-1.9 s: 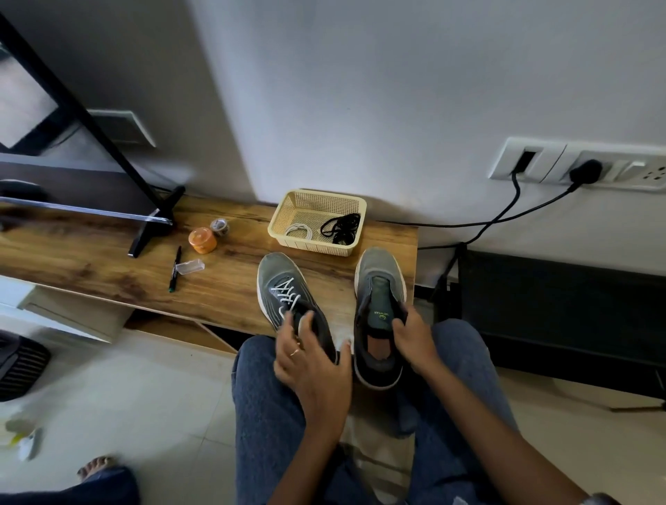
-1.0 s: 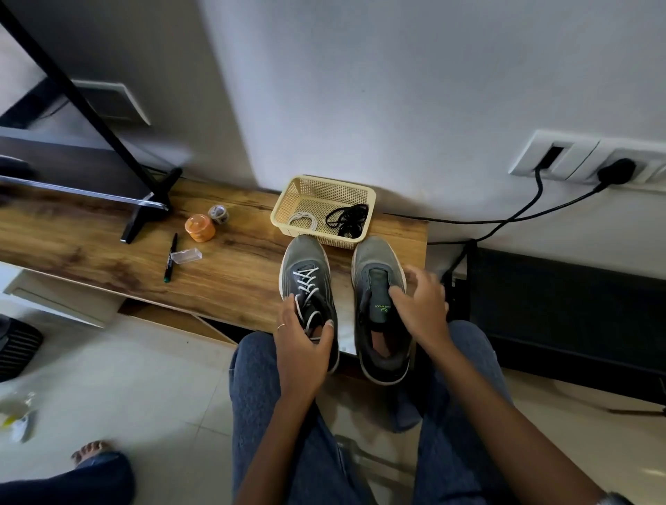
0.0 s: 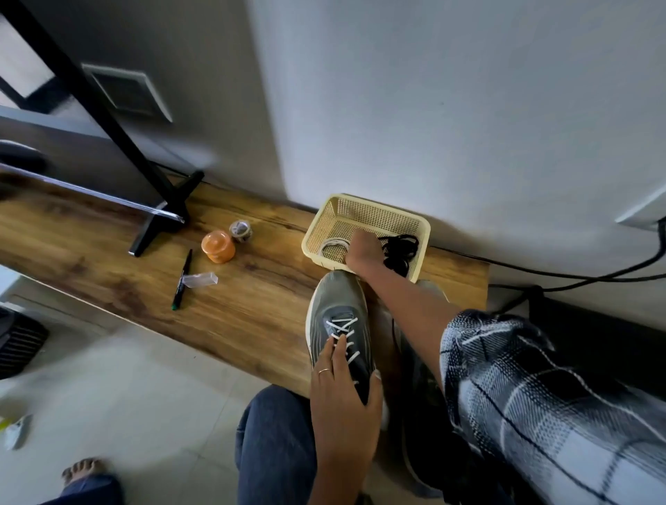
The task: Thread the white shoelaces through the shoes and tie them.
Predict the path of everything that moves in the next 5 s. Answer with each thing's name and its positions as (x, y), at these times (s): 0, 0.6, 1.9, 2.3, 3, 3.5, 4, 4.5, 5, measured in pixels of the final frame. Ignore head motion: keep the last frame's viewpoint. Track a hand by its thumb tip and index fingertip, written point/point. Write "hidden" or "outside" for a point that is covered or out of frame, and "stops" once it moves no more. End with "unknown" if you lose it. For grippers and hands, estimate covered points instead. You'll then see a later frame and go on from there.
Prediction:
white shoelace: (335, 249) (369, 244) (442, 440) (452, 416) (428, 388) (432, 397) (476, 399) (399, 374) (397, 372)
left hand: (376, 369)/(343, 331) (374, 369)/(343, 336) (418, 403)/(450, 411) (431, 398)/(455, 398) (270, 357)/(267, 337) (345, 357)/(310, 322) (477, 392)/(497, 413) (391, 355)/(382, 394) (361, 359)/(362, 374)
right hand: (351, 252)/(353, 247) (389, 252)/(393, 240) (485, 436)/(463, 432) (497, 418)/(483, 404) (645, 382)/(621, 373) (570, 397)/(547, 377) (624, 376)/(606, 358) (638, 390)/(623, 365) (468, 392)/(456, 374)

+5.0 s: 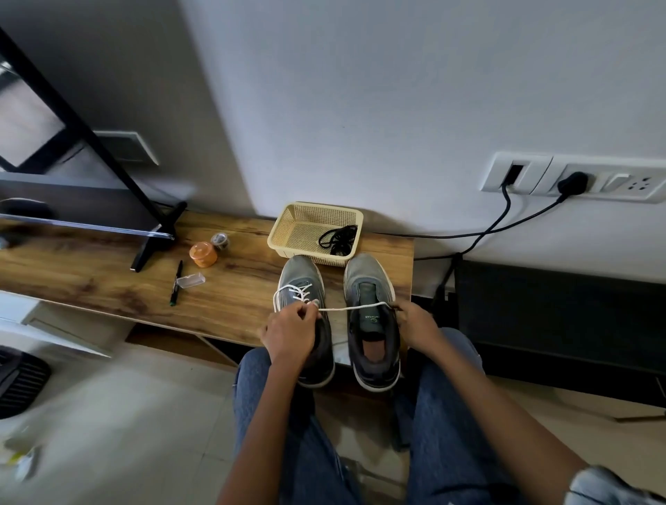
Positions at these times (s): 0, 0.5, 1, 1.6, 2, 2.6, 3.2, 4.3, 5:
white shoelace: (338, 309) (344, 309) (304, 323) (308, 333) (307, 337) (308, 338) (309, 337) (310, 337) (384, 289)
left hand: (309, 299)/(313, 313) (332, 303)/(323, 287) (379, 304)/(378, 298) (366, 285)/(365, 283) (369, 287)/(369, 288) (371, 289)/(370, 291) (371, 289)/(371, 290) (376, 288)/(374, 284) (371, 287)/(368, 286)
right hand: (391, 317)/(384, 309) (393, 303)/(389, 305) (383, 301)/(386, 297) (376, 294)/(379, 290) (387, 294)/(381, 293) (388, 295)/(380, 293) (386, 296)/(380, 292) (387, 287)/(384, 290) (479, 276)/(475, 267)

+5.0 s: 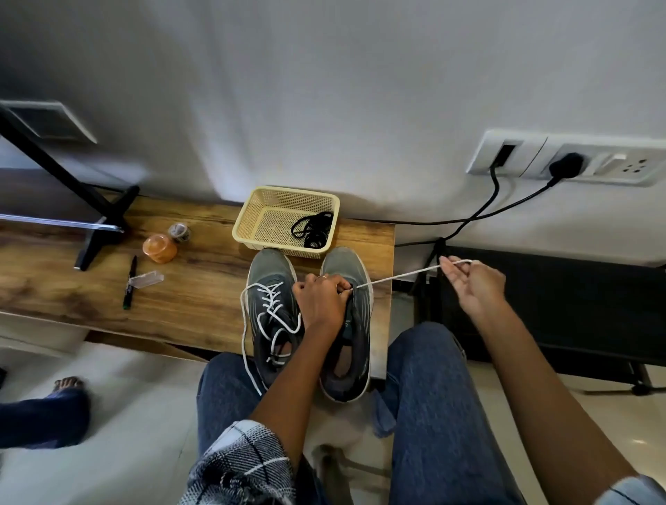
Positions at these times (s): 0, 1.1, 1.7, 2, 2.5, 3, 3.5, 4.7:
white shoelace: (362, 285) (320, 292) (293, 298) (301, 290) (334, 348) (351, 328) (359, 319) (354, 327)
left hand: (348, 284)/(345, 282) (290, 298)/(291, 287) (251, 321)/(249, 309) (282, 294)/(311, 293) (278, 295)/(294, 286) (361, 342)/(379, 362) (362, 337)/(374, 341) (322, 298)/(329, 293)
right hand: (464, 270)/(460, 260) (368, 287)/(368, 291) (302, 289)/(297, 289) (311, 289)/(309, 291) (383, 355)/(371, 344) (346, 315)/(338, 312) (362, 302)/(357, 308) (348, 285)/(345, 290)

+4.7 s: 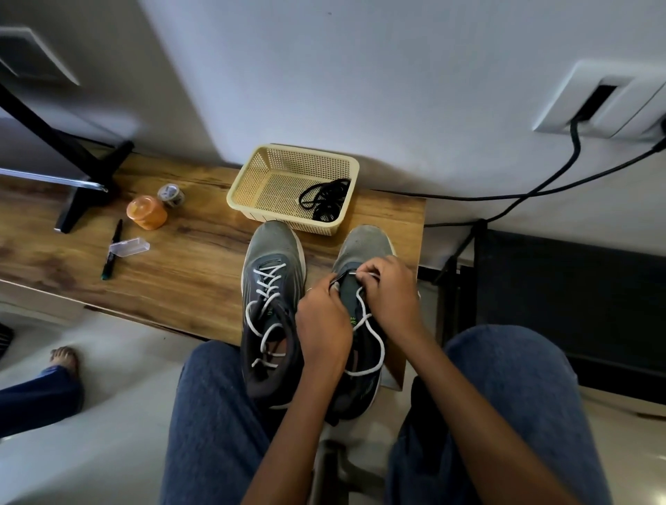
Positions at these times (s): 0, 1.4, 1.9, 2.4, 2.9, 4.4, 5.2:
white shoelace: (366, 323) (363, 332) (362, 330) (361, 331) (360, 331) (351, 325) (347, 322)
left hand: (328, 283)/(337, 278) (333, 286)/(338, 272) (331, 287)/(335, 271) (333, 288)/(337, 271) (335, 289)/(341, 271) (325, 268)/(338, 267) (340, 267)/(340, 269)
right hand: (362, 270)/(357, 276) (357, 268)/(357, 276) (352, 272)/(351, 286) (353, 276)/(347, 277) (355, 277)/(353, 276) (355, 277)/(376, 267) (357, 277)/(368, 268)

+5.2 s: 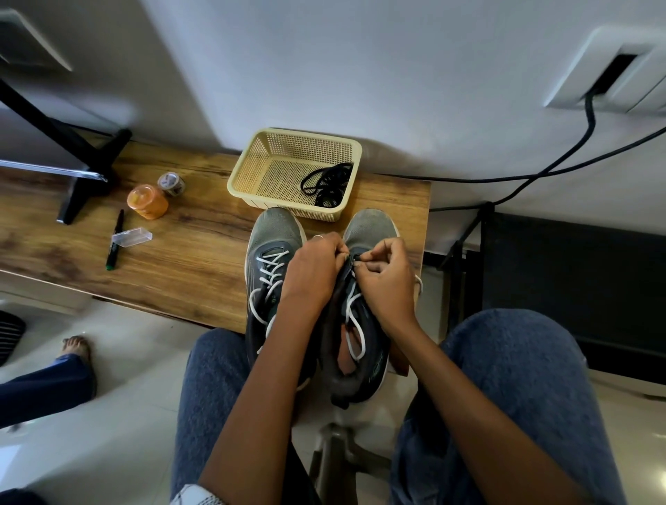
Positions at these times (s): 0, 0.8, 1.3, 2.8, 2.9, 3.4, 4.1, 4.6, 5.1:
white shoelace: (352, 308) (354, 295) (357, 285) (341, 248) (337, 248) (358, 254) (365, 254) (379, 263) (386, 307)
left hand: (344, 254)/(345, 255) (349, 253)/(355, 247) (326, 253)/(329, 250) (204, 226)/(202, 217) (183, 239)/(179, 232) (334, 247)/(346, 229) (327, 242)/(323, 248) (283, 198)/(281, 214) outside/(223, 50)
right hand: (362, 263)/(373, 254) (388, 256)/(375, 251) (396, 265)/(401, 274) (415, 266)/(412, 270) (417, 267)/(413, 270) (409, 263)/(408, 257) (408, 262)/(407, 269) (447, 246)/(452, 265) (548, 102)/(522, 152)

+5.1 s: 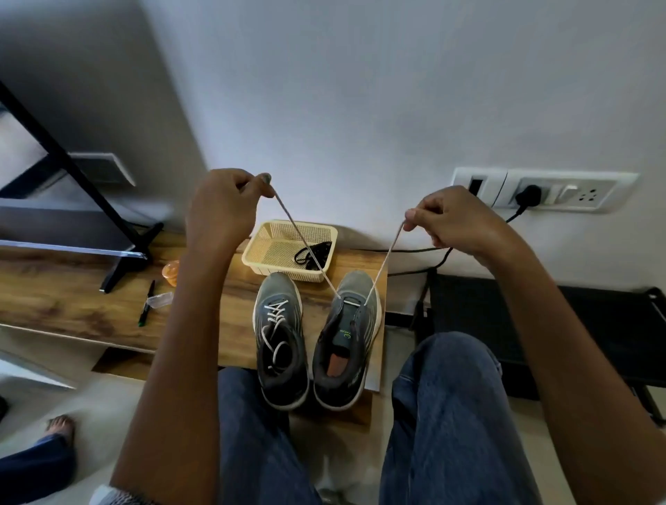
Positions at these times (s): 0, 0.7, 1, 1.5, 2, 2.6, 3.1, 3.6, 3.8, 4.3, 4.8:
white shoelace: (350, 302) (365, 249) (369, 244) (375, 240) (372, 233) (352, 215) (359, 219) (367, 222) (368, 222) (367, 227) (371, 280)
left hand: (265, 170)/(276, 191) (361, 144)/(357, 139) (362, 135)/(360, 125) (374, 153)/(376, 152) (367, 148)/(365, 152) (352, 119)/(355, 123) (368, 128)/(366, 130) (381, 127)/(393, 127) (379, 120)/(391, 127) (383, 123)/(389, 128) (321, 206)/(331, 205)
right hand: (406, 208)/(403, 227) (394, 159)/(389, 148) (400, 131)/(393, 134) (379, 129)/(377, 136) (369, 303)/(374, 297) (351, 319)/(363, 303) (386, 220)/(381, 212) (377, 107)/(379, 104) (373, 105)/(375, 97) (379, 107)/(379, 106) (383, 202)/(378, 202)

